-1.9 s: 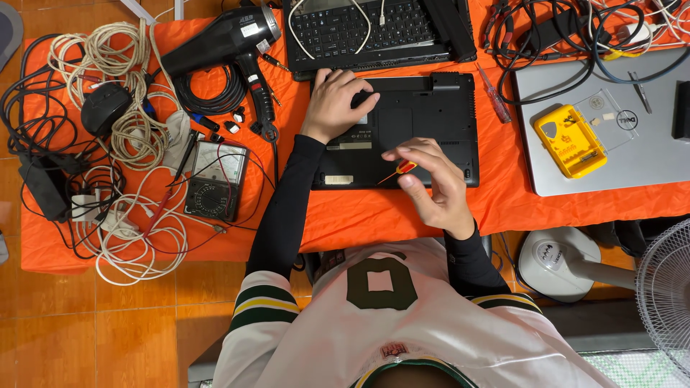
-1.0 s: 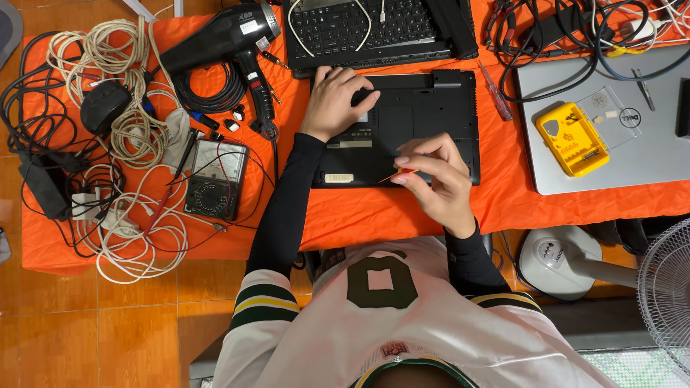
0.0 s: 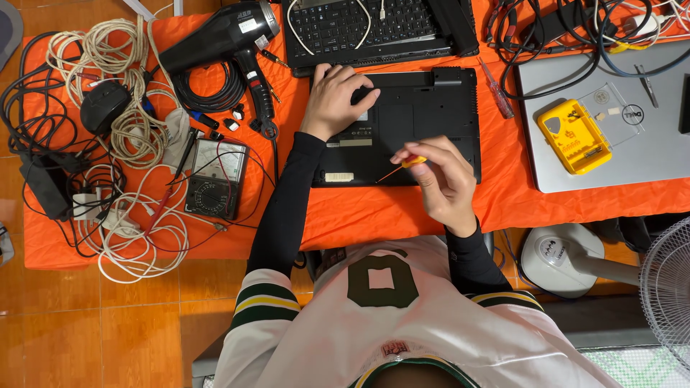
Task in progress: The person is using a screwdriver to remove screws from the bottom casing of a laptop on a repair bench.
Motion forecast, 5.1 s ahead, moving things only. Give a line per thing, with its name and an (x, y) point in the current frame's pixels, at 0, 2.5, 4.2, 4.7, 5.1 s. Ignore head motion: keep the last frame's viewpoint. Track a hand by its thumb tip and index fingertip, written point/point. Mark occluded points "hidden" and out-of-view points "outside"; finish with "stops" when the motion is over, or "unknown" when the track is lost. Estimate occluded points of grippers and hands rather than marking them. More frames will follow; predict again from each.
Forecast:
left hand: (377, 93)/(366, 91) (359, 110)/(356, 111) (379, 112)/(367, 117) (389, 124)/(397, 121) (392, 141)/(393, 138)
right hand: (408, 166)/(406, 150) outside (639, 191)/(630, 183) (609, 184)/(598, 177) (636, 202)/(625, 197)

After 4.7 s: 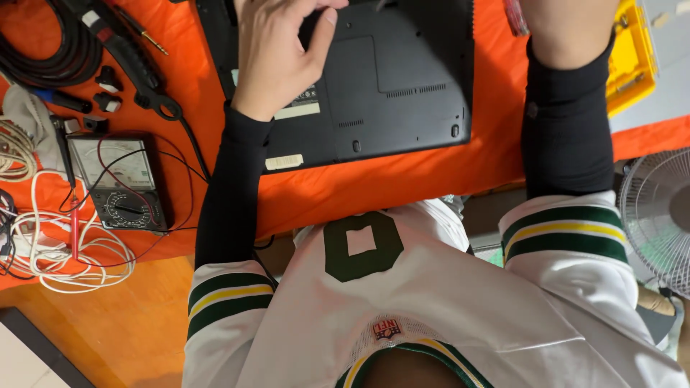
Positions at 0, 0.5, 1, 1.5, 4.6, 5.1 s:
left hand: (325, 10)/(338, 3) (335, 40)/(337, 35) (353, 23)/outside outside (415, 7)/outside outside
right hand: (650, 61)/(637, 50) (677, 89)/(664, 81) (668, 96)/(656, 90) (679, 95)/(669, 92) unknown

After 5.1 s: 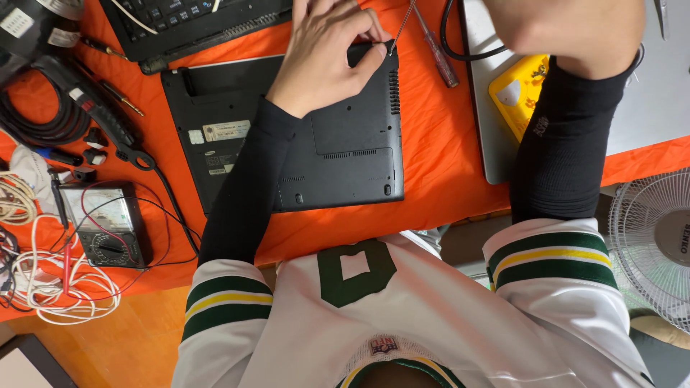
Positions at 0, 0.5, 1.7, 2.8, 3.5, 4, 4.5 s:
left hand: (379, 47)/(373, 44) (377, 37)/(373, 33) (394, 27)/(378, 26) (398, 29)/(377, 26) (398, 27)/(381, 22) (391, 43)/(377, 39) (390, 38)/(382, 36)

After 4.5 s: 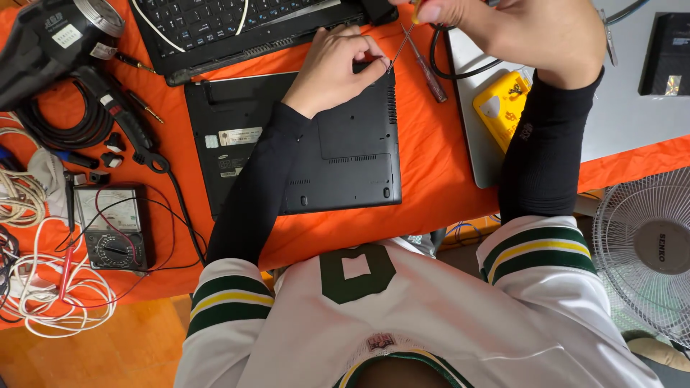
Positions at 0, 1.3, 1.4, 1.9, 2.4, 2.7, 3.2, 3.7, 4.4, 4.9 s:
yellow and red screwdriver: (416, 19) (415, 11) (416, 8) (417, 5) (419, 5) (419, 8) (419, 5) (421, 2) (422, 8) (421, 9)
right hand: (448, 16)/(437, 13) (427, 8)/outside (428, 4)/outside (430, 1)/outside (429, 7)/outside (423, 24)/outside (419, 20)/outside (430, 10)/outside (429, 14)/outside (432, 12)/outside

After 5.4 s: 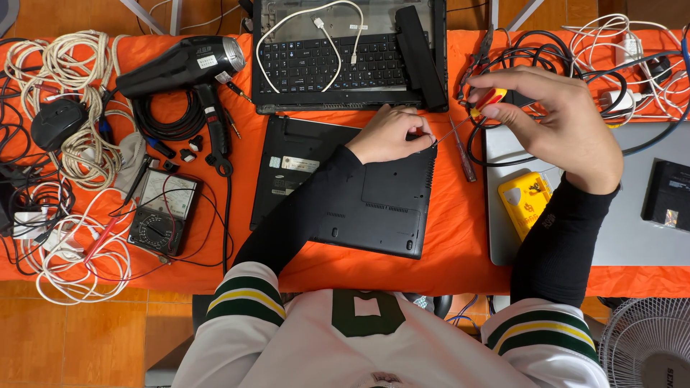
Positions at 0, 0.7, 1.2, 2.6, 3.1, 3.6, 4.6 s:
right hand: (484, 113)/(474, 80) (486, 115)/(475, 88) (487, 114)/(475, 87) (476, 123)/(472, 94) (481, 116)/(475, 86) (483, 113)/(476, 82) (475, 120)/(469, 97)

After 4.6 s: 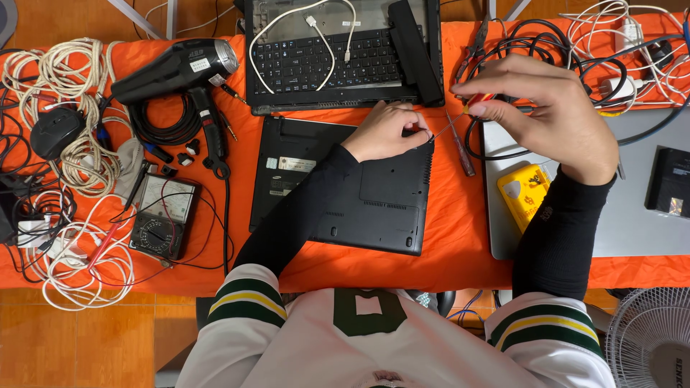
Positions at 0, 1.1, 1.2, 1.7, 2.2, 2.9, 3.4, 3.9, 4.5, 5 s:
yellow and red screwdriver: (470, 106) (489, 81) (494, 76) (495, 80) (498, 80) (481, 87) (476, 87) (481, 81) (486, 83) (473, 79)
right hand: (471, 112)/(463, 88) (495, 82)/(484, 67) (503, 68)/(495, 51) (501, 78)/(496, 67) (503, 84)/(501, 75) (493, 97)/(485, 71) (481, 93)/(474, 87) (483, 93)/(471, 79) (475, 88)/(464, 69) (464, 95)/(458, 67)

